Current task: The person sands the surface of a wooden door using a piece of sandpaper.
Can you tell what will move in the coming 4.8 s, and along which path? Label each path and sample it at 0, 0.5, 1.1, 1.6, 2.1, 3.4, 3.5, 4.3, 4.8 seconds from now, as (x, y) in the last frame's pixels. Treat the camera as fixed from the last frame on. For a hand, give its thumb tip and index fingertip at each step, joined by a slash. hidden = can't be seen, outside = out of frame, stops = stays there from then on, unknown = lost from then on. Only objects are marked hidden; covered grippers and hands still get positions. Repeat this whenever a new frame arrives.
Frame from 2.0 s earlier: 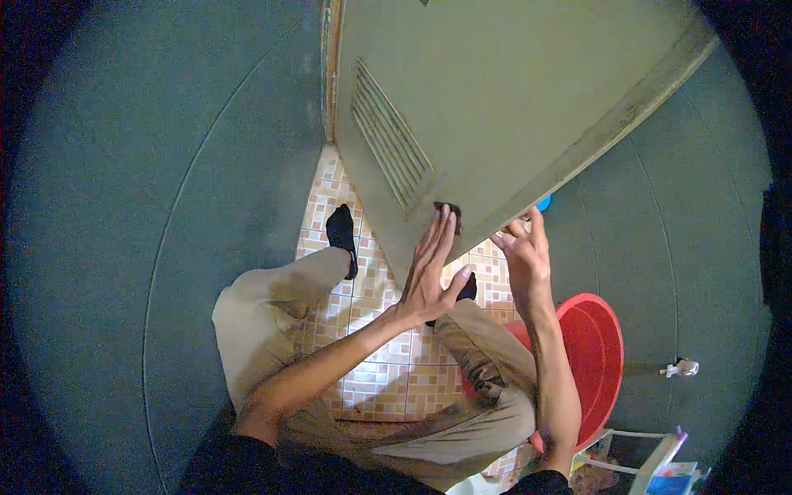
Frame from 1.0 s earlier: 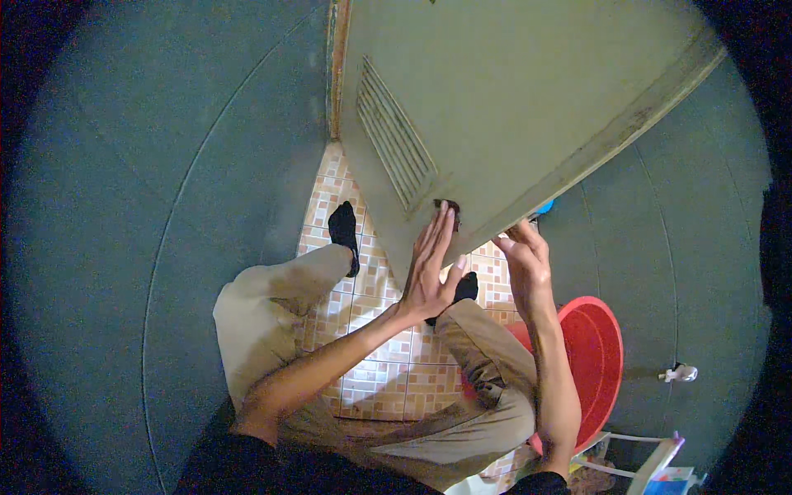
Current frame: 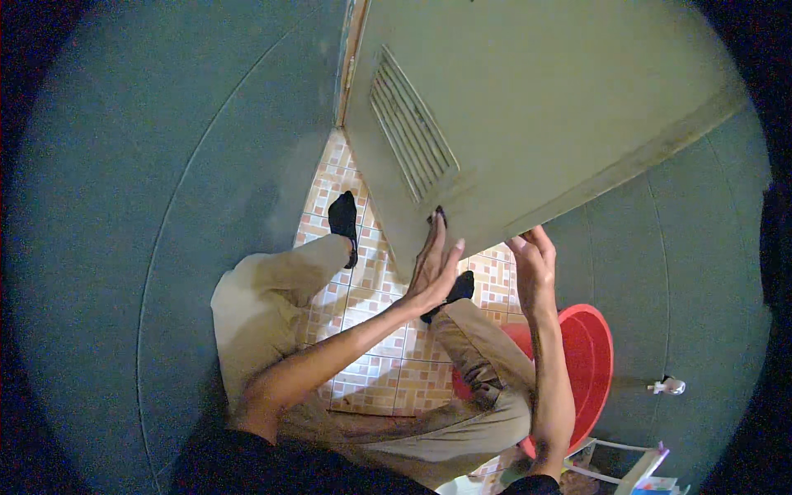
dark brown folded sandpaper: (438, 218) (461, 213) (477, 217) (454, 217) (465, 217) (465, 222) (465, 221) (464, 218) (471, 220)
left hand: (459, 241)/(435, 213) (485, 252)/(458, 206) (496, 264)/(477, 212) (479, 251)/(453, 213) (487, 257)/(460, 211) (489, 257)/(463, 215) (489, 258)/(463, 217) (493, 262)/(467, 213) (497, 261)/(469, 216)
right hand: (521, 239)/(511, 212) (548, 228)/(522, 214) (537, 230)/(516, 221) stops

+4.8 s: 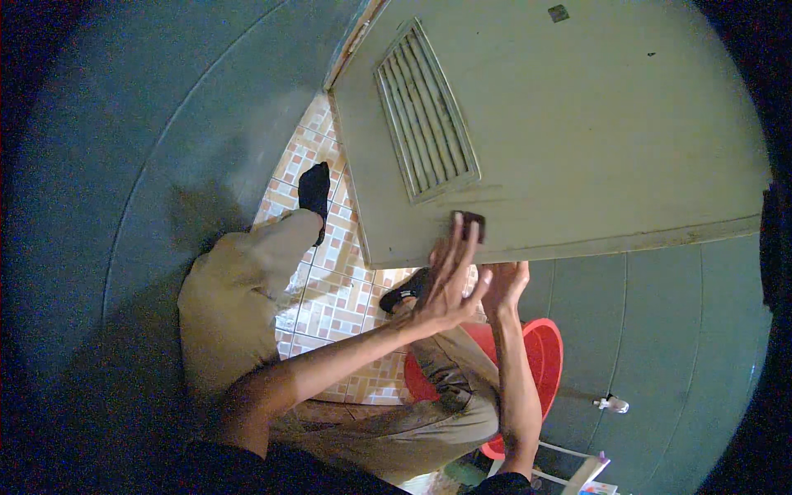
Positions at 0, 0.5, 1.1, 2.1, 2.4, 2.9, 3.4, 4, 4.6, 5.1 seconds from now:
dark brown folded sandpaper: (469, 226) (450, 224) (461, 230) (446, 222) (473, 227) (438, 222) (448, 223) (473, 230) (454, 223) (439, 217)
left hand: (488, 273)/(468, 222) (475, 265)/(448, 219) (480, 277)/(462, 224) (468, 262)/(446, 218) (494, 278)/(470, 223) (462, 257)/(435, 217) (472, 269)/(452, 220) (486, 277)/(468, 224) unknown

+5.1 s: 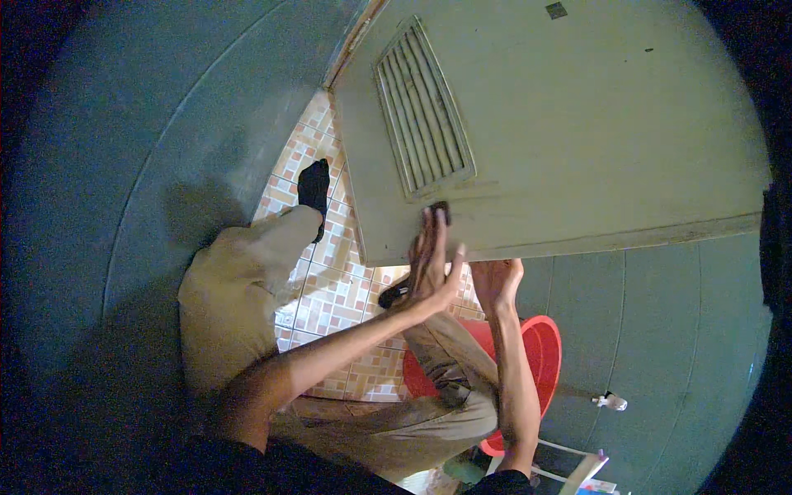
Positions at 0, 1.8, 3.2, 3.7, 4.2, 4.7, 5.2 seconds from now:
dark brown folded sandpaper: (438, 214) (464, 224) (456, 220) (455, 220) (456, 220) (457, 220) (470, 225)
left hand: (465, 253)/(441, 213) (477, 270)/(464, 221) (471, 261)/(454, 216) (471, 261)/(453, 215) (469, 262)/(453, 216) (469, 263)/(455, 216) (475, 269)/(467, 220)

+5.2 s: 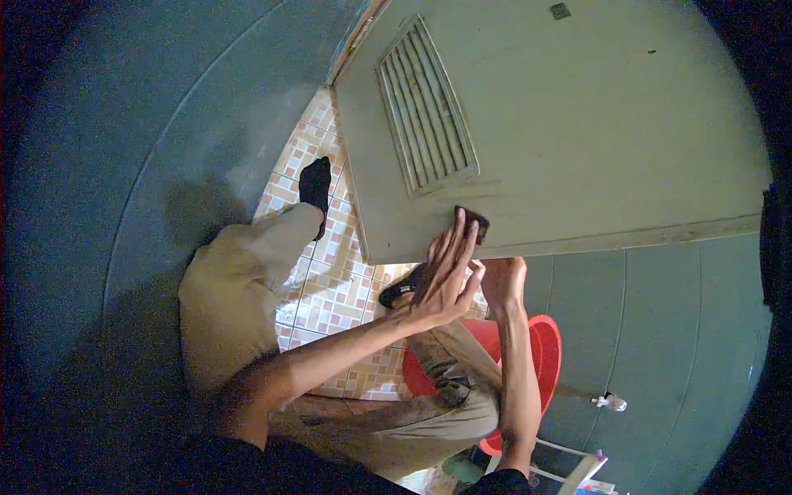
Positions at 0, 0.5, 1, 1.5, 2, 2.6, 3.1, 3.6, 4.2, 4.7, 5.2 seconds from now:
dark brown folded sandpaper: (471, 224) (454, 221) (462, 222) (448, 218) (479, 226) (456, 222) (424, 219) (463, 222) (453, 222) (469, 222) (439, 215)
left hand: (476, 269)/(468, 220) (470, 258)/(452, 215) (479, 263)/(458, 217) (473, 255)/(446, 213) (494, 272)/(474, 220) (483, 266)/(461, 217) (454, 243)/(422, 213) (481, 264)/(457, 215) (477, 261)/(454, 216) (487, 268)/(465, 217) (471, 258)/(446, 213)

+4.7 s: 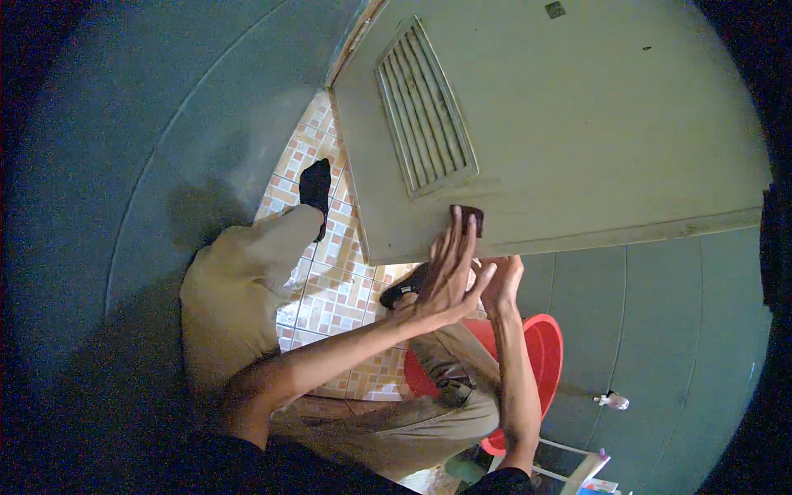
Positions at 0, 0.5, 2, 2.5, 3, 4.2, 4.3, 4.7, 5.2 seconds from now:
dark brown folded sandpaper: (468, 220) (437, 214) (435, 219) (450, 218) (443, 219) (463, 215) (462, 217) (438, 214) (462, 223)
left hand: (486, 265)/(463, 215) (470, 256)/(444, 212) (460, 253)/(435, 213) (472, 258)/(447, 213) (468, 257)/(443, 214) (478, 261)/(459, 209) (477, 260)/(460, 210) (459, 248)/(436, 208) (474, 266)/(459, 218)

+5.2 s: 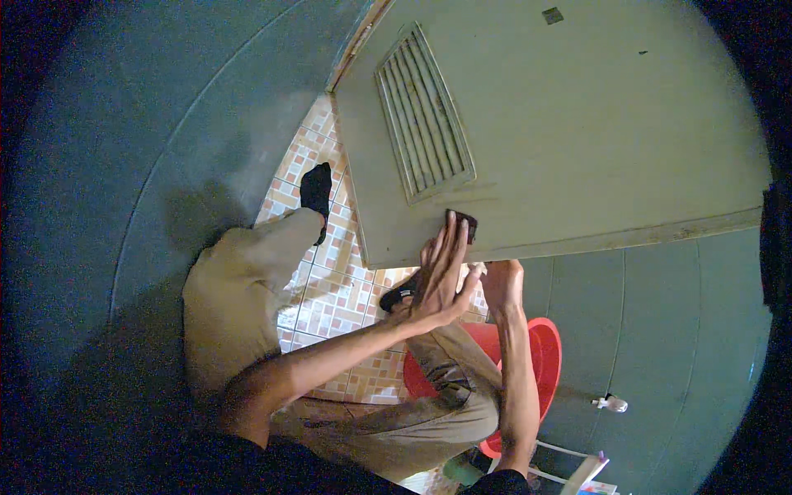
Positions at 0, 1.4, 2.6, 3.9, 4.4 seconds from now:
dark brown folded sandpaper: (462, 226) (435, 220) (441, 220) (443, 220) (478, 224)
left hand: (474, 269)/(459, 221) (457, 252)/(435, 215) (458, 252)/(438, 213) (462, 255)/(440, 214) (486, 271)/(473, 221)

